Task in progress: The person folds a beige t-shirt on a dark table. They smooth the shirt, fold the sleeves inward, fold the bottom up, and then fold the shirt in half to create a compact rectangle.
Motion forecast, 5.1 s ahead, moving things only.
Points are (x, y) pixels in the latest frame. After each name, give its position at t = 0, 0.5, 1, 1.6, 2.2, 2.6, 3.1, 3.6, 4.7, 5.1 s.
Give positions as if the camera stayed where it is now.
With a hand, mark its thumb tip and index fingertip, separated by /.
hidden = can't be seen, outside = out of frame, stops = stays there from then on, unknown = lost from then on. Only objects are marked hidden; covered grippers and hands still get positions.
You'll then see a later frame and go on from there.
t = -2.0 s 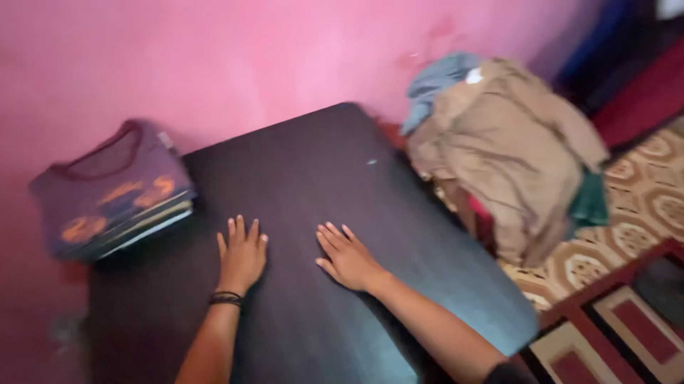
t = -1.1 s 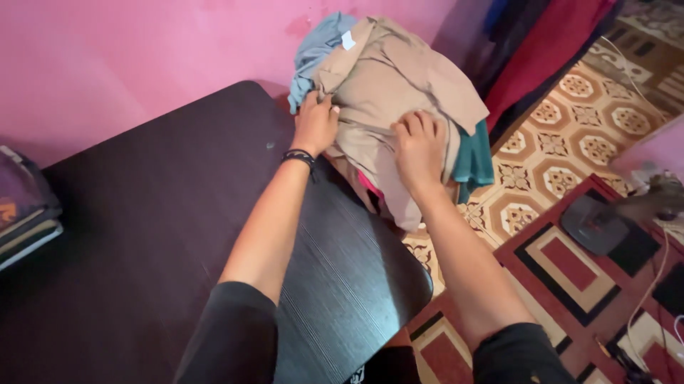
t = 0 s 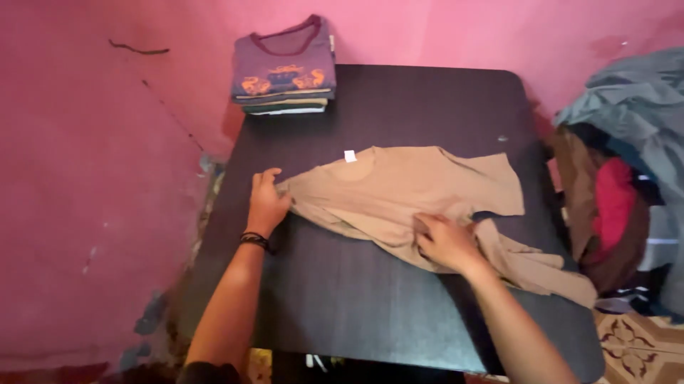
beige t-shirt: (411, 211) (391, 224) (386, 225) (397, 229) (392, 238) (402, 243) (396, 238) (384, 243) (377, 209) (363, 87)
left hand: (287, 195)/(279, 170) (312, 223)/(298, 209) (286, 176)/(270, 151) (332, 219)/(323, 181) (345, 204)/(339, 179) (359, 202)/(358, 204) (352, 221)/(349, 225) (353, 259)/(356, 216) (303, 227)/(310, 215) (280, 99)/(278, 84)
right hand: (419, 233)/(415, 215) (392, 229)/(399, 213) (405, 234)/(427, 233) (413, 221)/(407, 209) (387, 223)/(386, 203) (401, 201)/(397, 191) (451, 198)/(433, 185) (413, 237)/(387, 198) (444, 200)/(429, 191) (489, 66)/(489, 52)

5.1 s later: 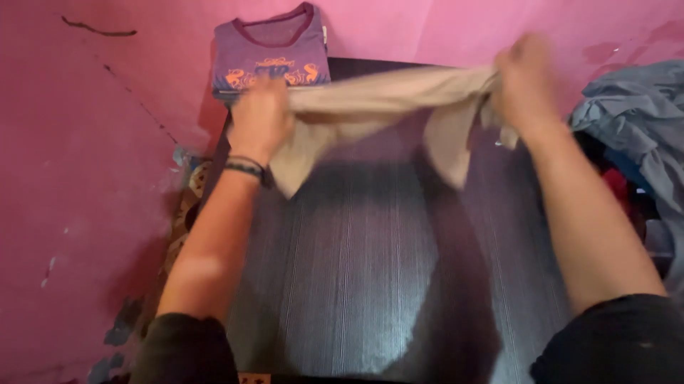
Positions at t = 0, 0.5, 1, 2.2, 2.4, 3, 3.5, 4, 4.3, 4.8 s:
beige t-shirt: (374, 105) (380, 180) (375, 189) (379, 226) (375, 227) (370, 229) (366, 232) (363, 223) (362, 224) (360, 229)
left hand: (279, 111)/(278, 95) (301, 253)/(299, 231) (306, 265)/(314, 247) (272, 171)/(258, 152) (305, 198)/(288, 172) (289, 224)/(269, 200) (272, 171)/(260, 153) (303, 285)/(301, 249) (286, 313)/(279, 282) (256, 334)/(251, 331)
right hand: (507, 84)/(509, 70) (455, 240)/(462, 233) (456, 211)/(459, 191) (417, 202)/(421, 177) (384, 184)/(386, 168) (366, 173)/(368, 152) (397, 165)/(400, 148) (397, 251)/(394, 225) (384, 300)/(384, 267) (400, 324)/(403, 319)

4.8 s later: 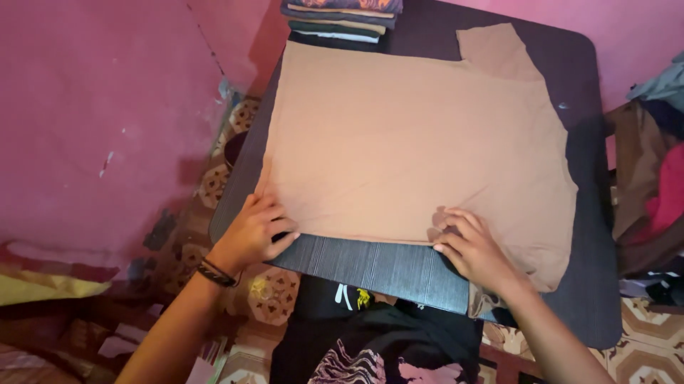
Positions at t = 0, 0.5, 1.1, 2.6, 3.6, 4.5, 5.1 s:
beige t-shirt: (411, 151) (413, 154) (411, 157) (418, 174) (410, 164) stops
left hand: (298, 234)/(293, 231) (328, 231)/(324, 225) (491, 241)/(499, 231) (525, 318)/(514, 304) (497, 221)/(496, 196) (494, 278)/(516, 254) (490, 260)/(505, 238)
right hand: (434, 248)/(437, 244) (458, 291)/(482, 270) (537, 315)/(538, 270) (582, 295)/(580, 296) (532, 201)/(537, 197) (541, 200)/(551, 193) (545, 220)/(550, 204)

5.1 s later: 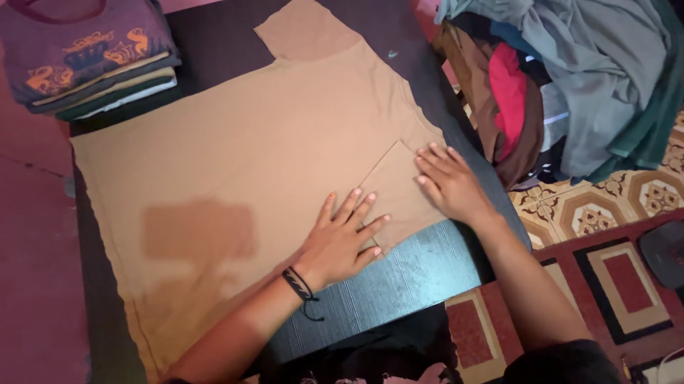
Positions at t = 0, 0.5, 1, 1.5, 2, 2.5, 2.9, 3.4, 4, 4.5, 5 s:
beige t-shirt: (267, 192) (268, 192) (280, 222) (279, 227) (276, 221) (274, 220) (281, 214) (274, 214) (281, 221) stops
left hand: (380, 251)/(386, 220) (359, 275)/(366, 235) (365, 322)/(374, 277) (201, 134)/(184, 111) (188, 144)/(159, 127) (297, 116)/(295, 102) (296, 108)/(296, 101) (295, 119)/(289, 83) (293, 87)/(282, 87) (289, 86)/(277, 79) (294, 98)/(284, 84)
right hand: (417, 178)/(414, 160) (400, 217)/(390, 191) (411, 263)/(401, 231) (338, 107)/(331, 89) (336, 103)/(339, 84) (324, 46)/(335, 29) (329, 27)/(328, 18) (359, 128)/(334, 124) (379, 83)/(382, 86) (377, 79)/(386, 71) (376, 112)/(378, 89)

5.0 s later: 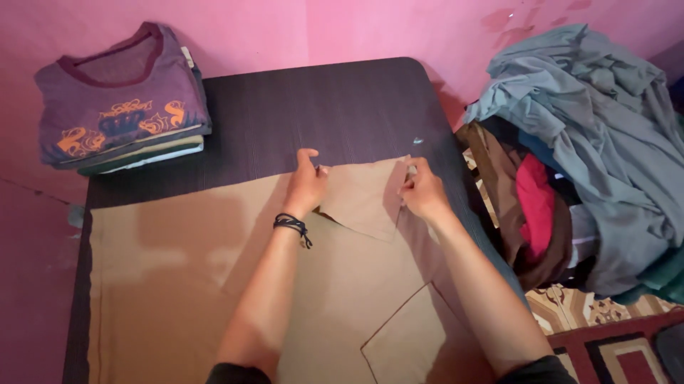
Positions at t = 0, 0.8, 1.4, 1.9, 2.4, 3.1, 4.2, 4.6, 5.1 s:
beige t-shirt: (294, 293) (289, 293) (289, 293) (281, 297) (277, 305) (279, 313) (274, 314) (276, 307) (273, 316)
left hand: (323, 171)/(315, 156) (354, 201)/(319, 165) (313, 206)/(292, 180) (396, 354)/(379, 334) (387, 348)/(378, 340) (397, 381)/(386, 365) (394, 340)/(386, 326) (390, 336)/(386, 317) outside/(432, 381)
right hand: (402, 191)/(407, 168) (371, 203)/(384, 167) (397, 283)/(400, 248) (449, 324)/(458, 306) (457, 307)/(458, 300) (448, 308)/(452, 301) (451, 317)/(459, 295) (427, 283)/(428, 277) (432, 302)/(433, 292)

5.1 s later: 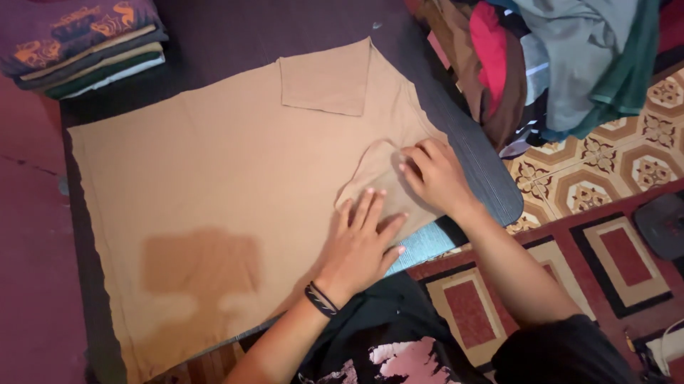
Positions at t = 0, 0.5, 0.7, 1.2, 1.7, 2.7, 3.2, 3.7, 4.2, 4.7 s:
beige t-shirt: (256, 197) (258, 197) (262, 201) (266, 199) (265, 201) (279, 189) (274, 180) (262, 175) (260, 156) (263, 157)
left hand: (403, 249)/(404, 214) (380, 233)/(368, 200) (378, 234)/(367, 202) (378, 234)/(343, 193) (346, 247)/(313, 204) (185, 381)/(156, 328) (124, 377)/(132, 365) (65, 342)/(71, 343) (82, 245)/(86, 251) (89, 252)/(91, 252)
right hand: (402, 165)/(401, 154) (381, 186)/(372, 169) (379, 163)/(378, 142) (365, 156)/(377, 128) (391, 150)/(388, 142) (416, 228)/(412, 221) (426, 229)/(419, 221) (432, 194)/(426, 187) (387, 157)/(382, 146) (386, 154)/(381, 140)

